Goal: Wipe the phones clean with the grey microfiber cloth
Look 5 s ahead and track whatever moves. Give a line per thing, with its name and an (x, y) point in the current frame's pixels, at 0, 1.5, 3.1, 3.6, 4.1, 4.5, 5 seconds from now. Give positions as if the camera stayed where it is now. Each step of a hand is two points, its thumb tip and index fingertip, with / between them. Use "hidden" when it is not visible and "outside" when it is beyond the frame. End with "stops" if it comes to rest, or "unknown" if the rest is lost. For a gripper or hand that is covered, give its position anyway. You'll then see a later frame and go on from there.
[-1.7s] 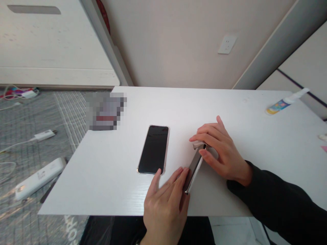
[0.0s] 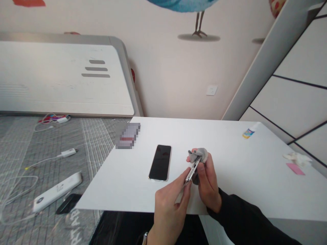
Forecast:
white-backed phone with black screen: (193, 170) hidden hidden hidden hidden (193, 183) hidden
grey microfiber cloth: (199, 155) (191, 181) (191, 187) (191, 182) (189, 183) (193, 173) (185, 196)
left hand: (188, 184)/(192, 172) (186, 182)/(195, 175) (188, 181)/(196, 168) (192, 184)/(195, 169) (188, 184)/(196, 174) (186, 186)/(196, 179) (191, 186)/(196, 187)
right hand: (201, 163)/(194, 153) (185, 191)/(183, 171) (187, 183)/(183, 184) (183, 183)/(180, 171) (185, 185)/(190, 181) (191, 162)/(183, 165) (182, 182)/(187, 190)

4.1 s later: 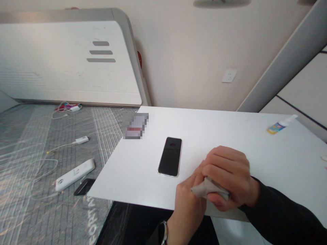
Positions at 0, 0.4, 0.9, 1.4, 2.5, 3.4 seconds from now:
white-backed phone with black screen: hidden (207, 182) hidden hidden (211, 169) (206, 177)
grey microfiber cloth: (209, 189) (214, 176) (204, 204) (201, 202) (218, 149) (208, 159)
left hand: (201, 182)/(210, 171) (199, 185)/(210, 178) (204, 184)/(210, 186) unknown
right hand: (207, 194)/(208, 184) (210, 162)/(200, 164) (200, 187)/(205, 195) (198, 192)/(204, 197) (217, 134)/(216, 151) (205, 159)/(197, 158)

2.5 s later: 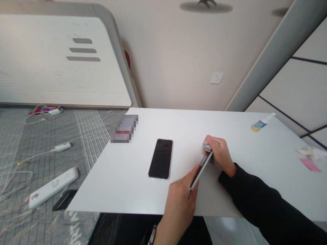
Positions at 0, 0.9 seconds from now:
white-backed phone with black screen: (202, 169) (197, 177)
grey microfiber cloth: (207, 148) (198, 159)
left hand: (195, 183)/(202, 166) (193, 185)/(201, 173)
right hand: (206, 134)/(206, 151) (195, 159)/(188, 159)

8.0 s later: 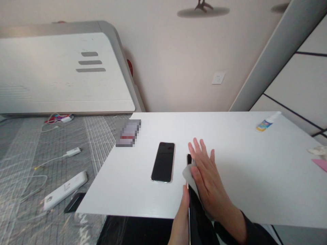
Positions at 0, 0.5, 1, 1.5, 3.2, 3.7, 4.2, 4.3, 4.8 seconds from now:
white-backed phone with black screen: (191, 184) (195, 179) (198, 196) (199, 197) (200, 195) (200, 181) (201, 182) (198, 193) (202, 183)
grey microfiber cloth: (191, 176) hidden hidden hidden (192, 168) (191, 193) (191, 193) (191, 162) (189, 182)
right hand: (192, 173)/(191, 149) (178, 188)/(179, 160) (182, 177)/(180, 156) (181, 183)/(179, 157) (201, 234)/(188, 179) (201, 244)/(183, 198) (198, 209)/(184, 186) (197, 215)/(186, 174) outside/(188, 189)

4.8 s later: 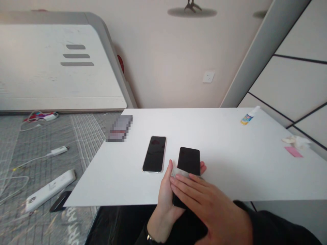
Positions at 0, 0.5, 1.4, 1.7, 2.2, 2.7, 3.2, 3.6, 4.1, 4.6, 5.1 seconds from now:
white-backed phone with black screen: (189, 169) (187, 176) (196, 186) (192, 160) (180, 156) (151, 153) (150, 161) stops
lilac phone: (154, 154) (154, 154) (154, 154) (154, 154) (147, 158) (123, 165) (166, 147) (169, 144) (168, 150) (165, 140) (167, 136)
grey microfiber cloth: (179, 173) (189, 144) (244, 137) stops
clear phone case: hidden hidden hidden hidden hidden hidden (167, 149) (170, 146) (170, 152) (166, 141) (167, 138)
left hand: (175, 160)/(197, 163) (177, 162)/(193, 160) (178, 164)/(196, 163) (169, 170)/(168, 159) (146, 170)/(137, 148) (129, 176)/(109, 156) (151, 157)/(165, 134) (167, 154)/(168, 133) (163, 157)/(169, 137) (162, 149)/(164, 127) (165, 144)/(166, 123)
right hand: (195, 242)/(176, 175) (181, 211)/(177, 162) (200, 166)/(192, 155) (189, 143)/(188, 142) (177, 140)/(180, 135) (150, 140)/(151, 133) (182, 138)/(176, 142) (185, 139)/(180, 143) (185, 146)/(179, 145) (184, 139)/(177, 139) (183, 140)/(175, 137)

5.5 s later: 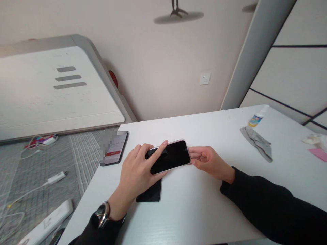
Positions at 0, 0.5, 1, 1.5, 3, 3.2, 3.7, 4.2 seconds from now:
lilac phone: (169, 157) (170, 159) (168, 162) (167, 158) (193, 189) (194, 188) (189, 192) (187, 192)
grey microfiber cloth: (258, 142) (258, 142) (258, 142) (258, 142) hidden (250, 130) (192, 166) (187, 174)
clear phone case: (170, 157) (174, 157) (176, 159) (175, 157) (184, 138) stops
left hand: (167, 165)/(165, 141) (170, 169)/(167, 142) (173, 181)/(165, 144) (172, 173)/(164, 144) (192, 205)/(182, 179) (194, 207)/(181, 181) (197, 210)/(178, 180) (191, 208)/(175, 181)
right hand: (188, 164)/(176, 155) (189, 162)/(178, 155) (188, 165)/(179, 156) (187, 159)/(181, 153) (231, 137)/(226, 136) (248, 136)/(245, 133) (198, 186)/(189, 182) (201, 198)/(188, 193)

